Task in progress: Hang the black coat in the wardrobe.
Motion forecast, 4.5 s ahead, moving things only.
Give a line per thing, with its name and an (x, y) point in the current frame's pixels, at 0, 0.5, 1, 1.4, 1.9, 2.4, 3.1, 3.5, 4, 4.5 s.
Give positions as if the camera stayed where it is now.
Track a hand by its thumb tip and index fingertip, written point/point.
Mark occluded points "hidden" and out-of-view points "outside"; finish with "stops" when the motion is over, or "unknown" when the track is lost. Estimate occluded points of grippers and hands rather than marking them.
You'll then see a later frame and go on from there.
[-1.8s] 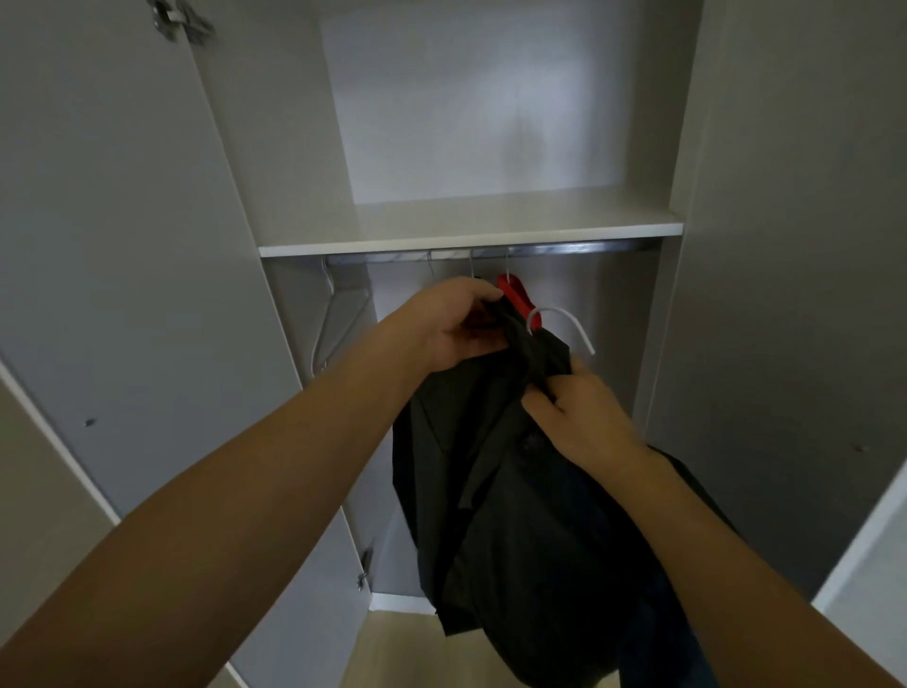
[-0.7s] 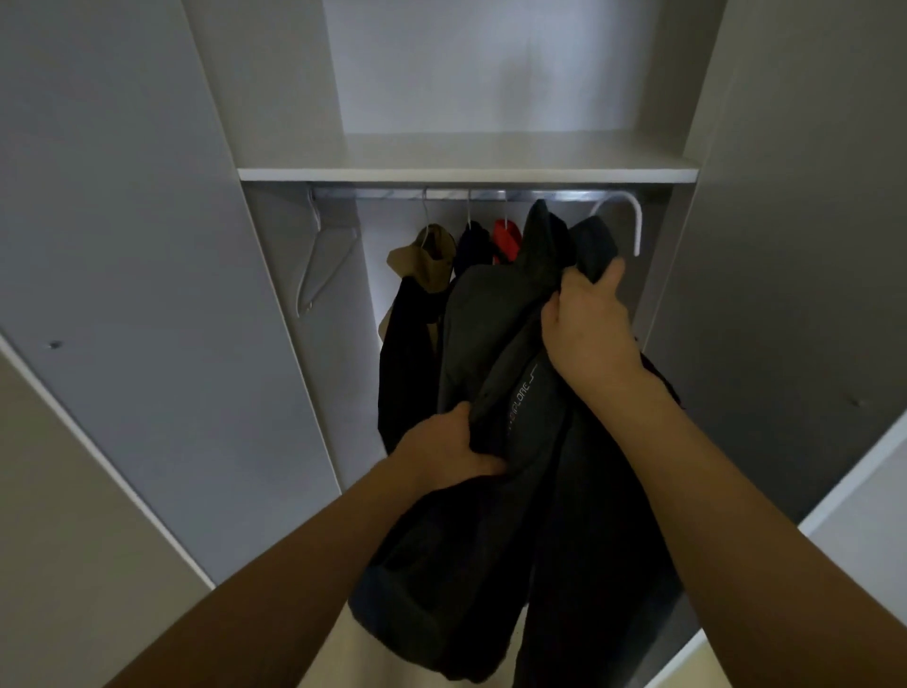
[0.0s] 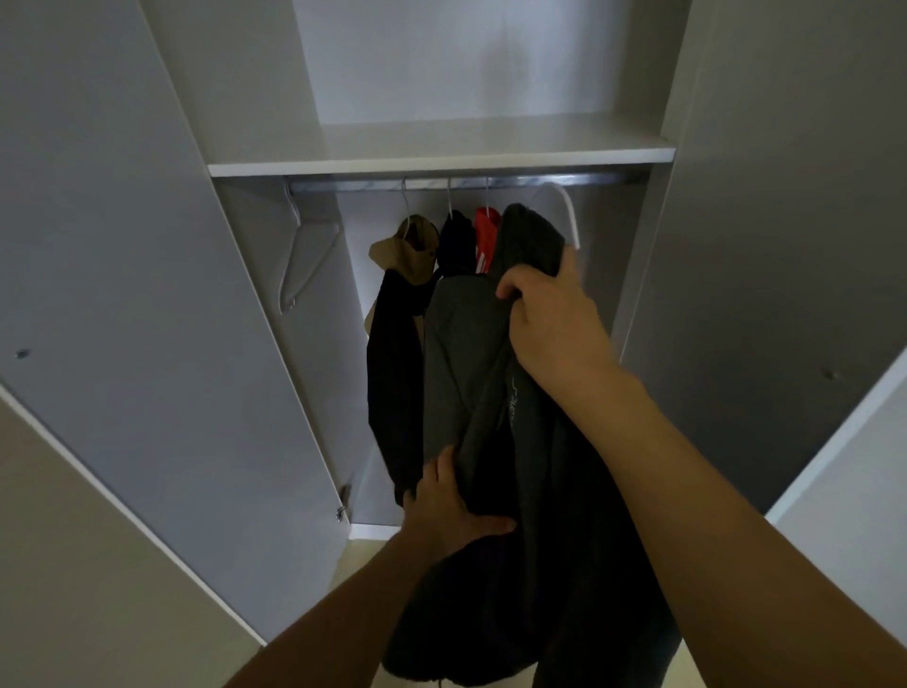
black coat: (539, 475) (566, 460) (503, 480) (468, 467) (412, 535) (409, 546) (434, 547) (432, 550) (417, 492) (431, 492)
white clothes hanger: (558, 196) (623, 187) (612, 211) (618, 247) (540, 315) (475, 329) (460, 333) (432, 332) (412, 311) (436, 269)
left hand: (518, 523)/(454, 442) (426, 432)/(424, 417) (367, 465)/(369, 419) (269, 523)/(267, 521) (371, 436)/(389, 407) (401, 399)/(401, 375) (427, 398)/(419, 392) (401, 388)/(395, 392) (393, 391)/(374, 400) (421, 352)/(391, 363)
right hand: (518, 292)/(503, 296) (588, 299)/(570, 315) (563, 289)/(540, 299) (565, 301)/(540, 301) (487, 365)/(478, 375) (421, 400)/(440, 419) (441, 399)/(440, 422) (432, 391)/(441, 427) (418, 340)/(426, 374) (430, 297)/(438, 329)

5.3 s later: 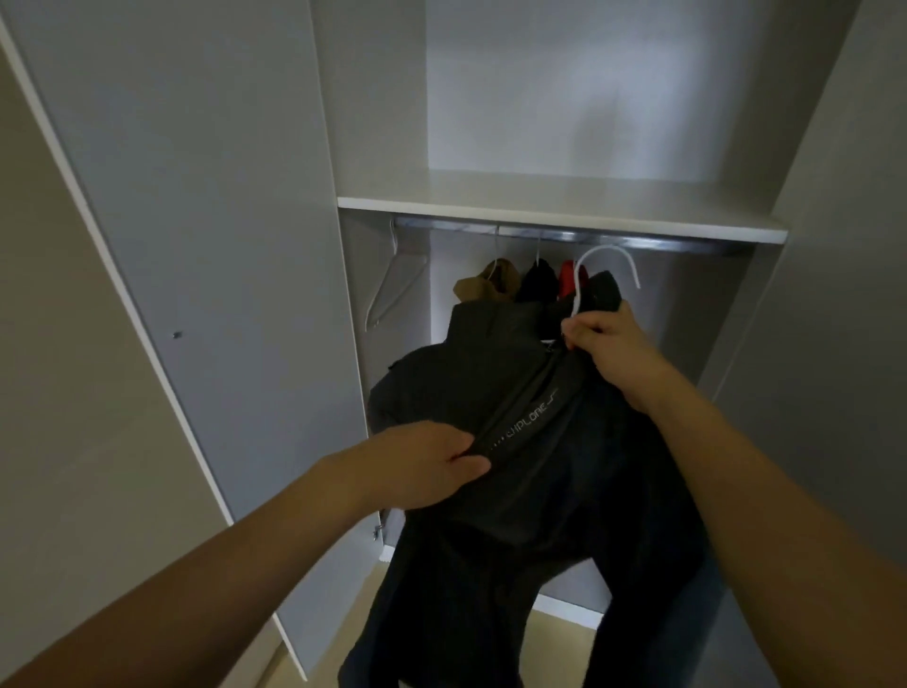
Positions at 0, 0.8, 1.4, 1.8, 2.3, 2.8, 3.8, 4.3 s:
black coat: (531, 482) (516, 525) (521, 483) (493, 482) (549, 473) (585, 480) (602, 462) (624, 373)
white clothes hanger: (577, 295) (510, 307) (542, 299) (565, 294) (560, 278) (602, 253) (654, 340) (627, 250)
left hand: (489, 460)/(459, 483) (503, 415)/(489, 395) (508, 393)/(484, 406) (488, 385)/(463, 393) (517, 384)/(493, 384) (529, 421)/(496, 431) (579, 401)/(572, 423) (609, 349)/(614, 361)
right hand: (559, 321)/(562, 348) (508, 323)/(507, 353) (597, 355)/(596, 362) (542, 310)/(539, 340) (548, 239)/(551, 272) (605, 204)/(609, 243) (633, 302)/(636, 301) (617, 270)/(616, 255)

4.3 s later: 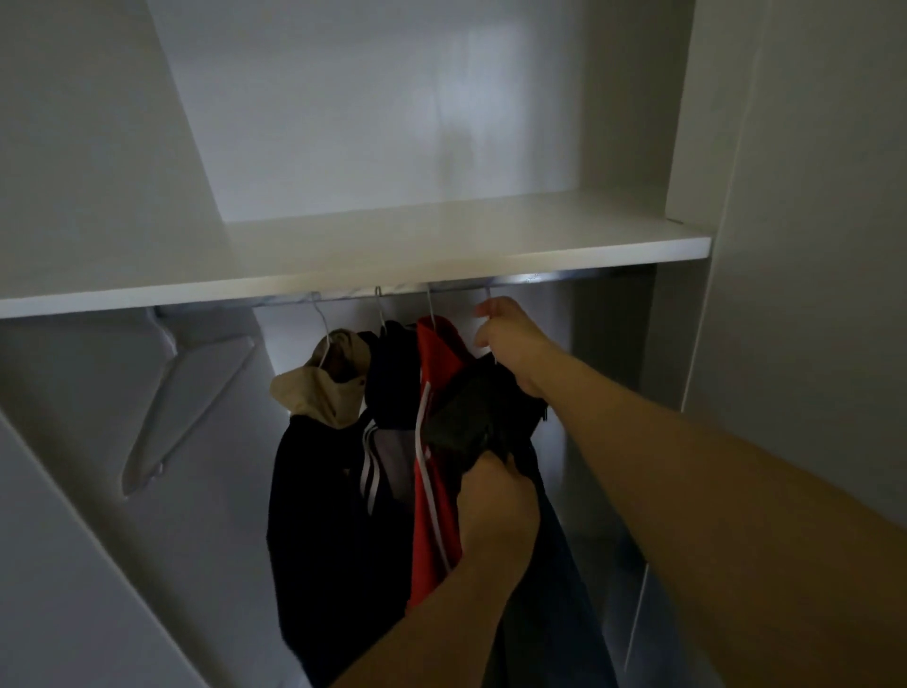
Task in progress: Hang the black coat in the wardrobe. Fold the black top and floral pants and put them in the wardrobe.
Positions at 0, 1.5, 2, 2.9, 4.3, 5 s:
black coat: (531, 504) (462, 585) (462, 585) hidden hidden hidden
white clothes hanger: (489, 301) (440, 357) hidden hidden hidden hidden
left hand: (501, 461)/(512, 487) outside unknown
right hand: (482, 334)/(476, 308) outside unknown

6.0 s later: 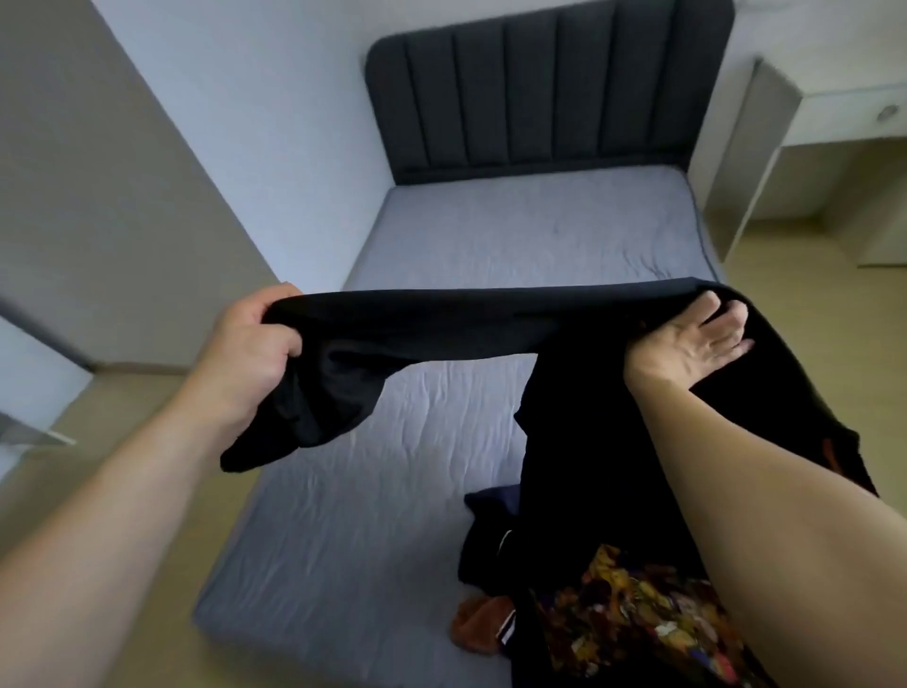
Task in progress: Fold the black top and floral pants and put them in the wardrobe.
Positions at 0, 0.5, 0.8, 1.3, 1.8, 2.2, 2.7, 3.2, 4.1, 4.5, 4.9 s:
black top with colorful bear print: (624, 440) (387, 405) (379, 516) (447, 468) (479, 489) (415, 479) (196, 558) (241, 489) (427, 433) (410, 461) (407, 477)
left hand: (298, 355)/(309, 338) (130, 305)/(117, 234) (284, 437)/(295, 394) (383, 492)/(403, 483) (421, 483)/(429, 484) (367, 479)/(373, 444) (121, 390)/(113, 412) (175, 376)/(188, 376) (408, 402)/(400, 385) (372, 461)/(355, 446) (310, 492)/(310, 498)
right hand: (639, 321)/(706, 303) (385, 158)/(409, 190) (312, 214)/(336, 223) (453, 512)/(460, 491) (480, 536)/(478, 501) (454, 475)/(454, 473) (355, 455)/(348, 467) (315, 381)/(340, 403) (425, 423)/(437, 404) (415, 457)/(429, 440) (378, 455)/(390, 444)

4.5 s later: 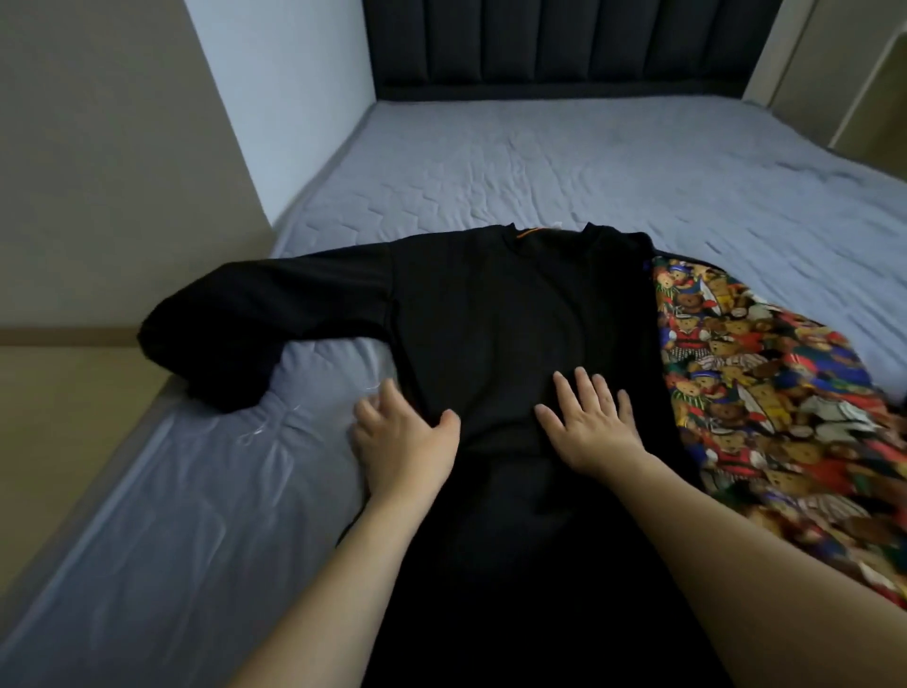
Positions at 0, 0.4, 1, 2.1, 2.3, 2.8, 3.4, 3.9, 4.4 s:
black top with colorful bear print: (524, 418) (527, 453) (465, 356) (591, 442) (594, 375) (605, 323) (630, 400) (624, 475) (637, 470)
left hand: (448, 409)/(392, 381) (275, 499)/(274, 519) (17, 327)/(25, 294) (645, 379)/(640, 365) (729, 308)/(732, 241) (815, 298)/(769, 276) (696, 451)/(648, 399) (403, 592)/(311, 587) (303, 636)/(254, 587)
right hand: (540, 404)/(559, 369) (466, 390)/(486, 369) (340, 371)/(346, 344) outside outside outside (834, 400)/(821, 404) outside/(895, 493) outside

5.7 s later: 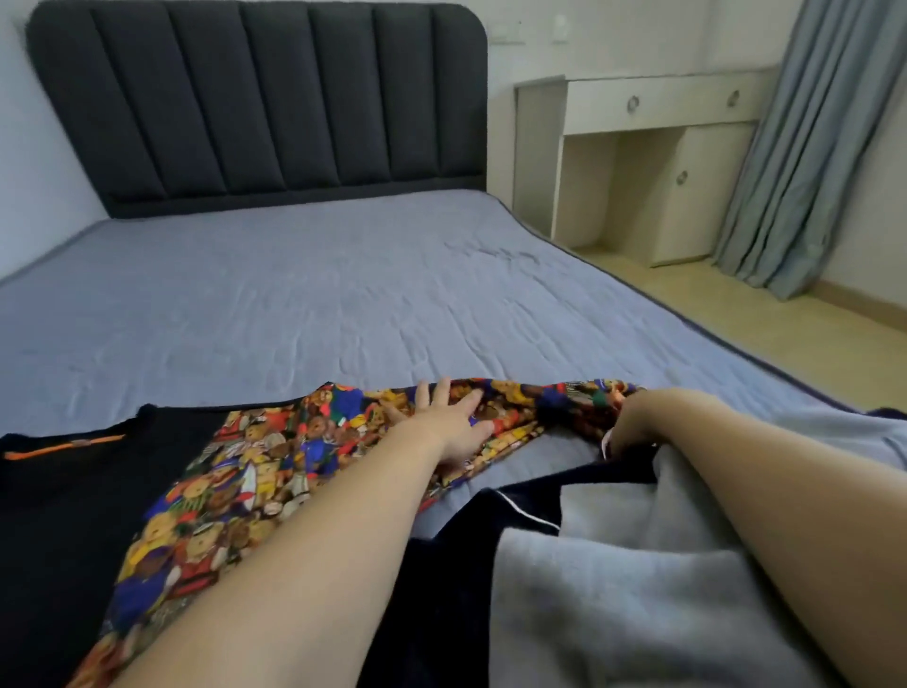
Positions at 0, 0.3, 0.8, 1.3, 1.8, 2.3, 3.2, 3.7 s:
black top with colorful bear print: (128, 525) (222, 462) (259, 436) (251, 469) (227, 485) (205, 523) outside (90, 641)
left hand: (492, 420)/(477, 386) (512, 368)/(513, 380) (513, 341)/(520, 357) (551, 387)/(534, 362) (520, 446)/(518, 426) (515, 466)/(478, 427) outside (25, 490)/(24, 455)
right hand: (604, 450)/(627, 421) (646, 400)/(646, 411) (599, 416)/(605, 389) (726, 354)/(725, 354) (639, 371)/(680, 384) (530, 431)/(545, 399) (113, 555)/(177, 494) (161, 450)/(223, 407)

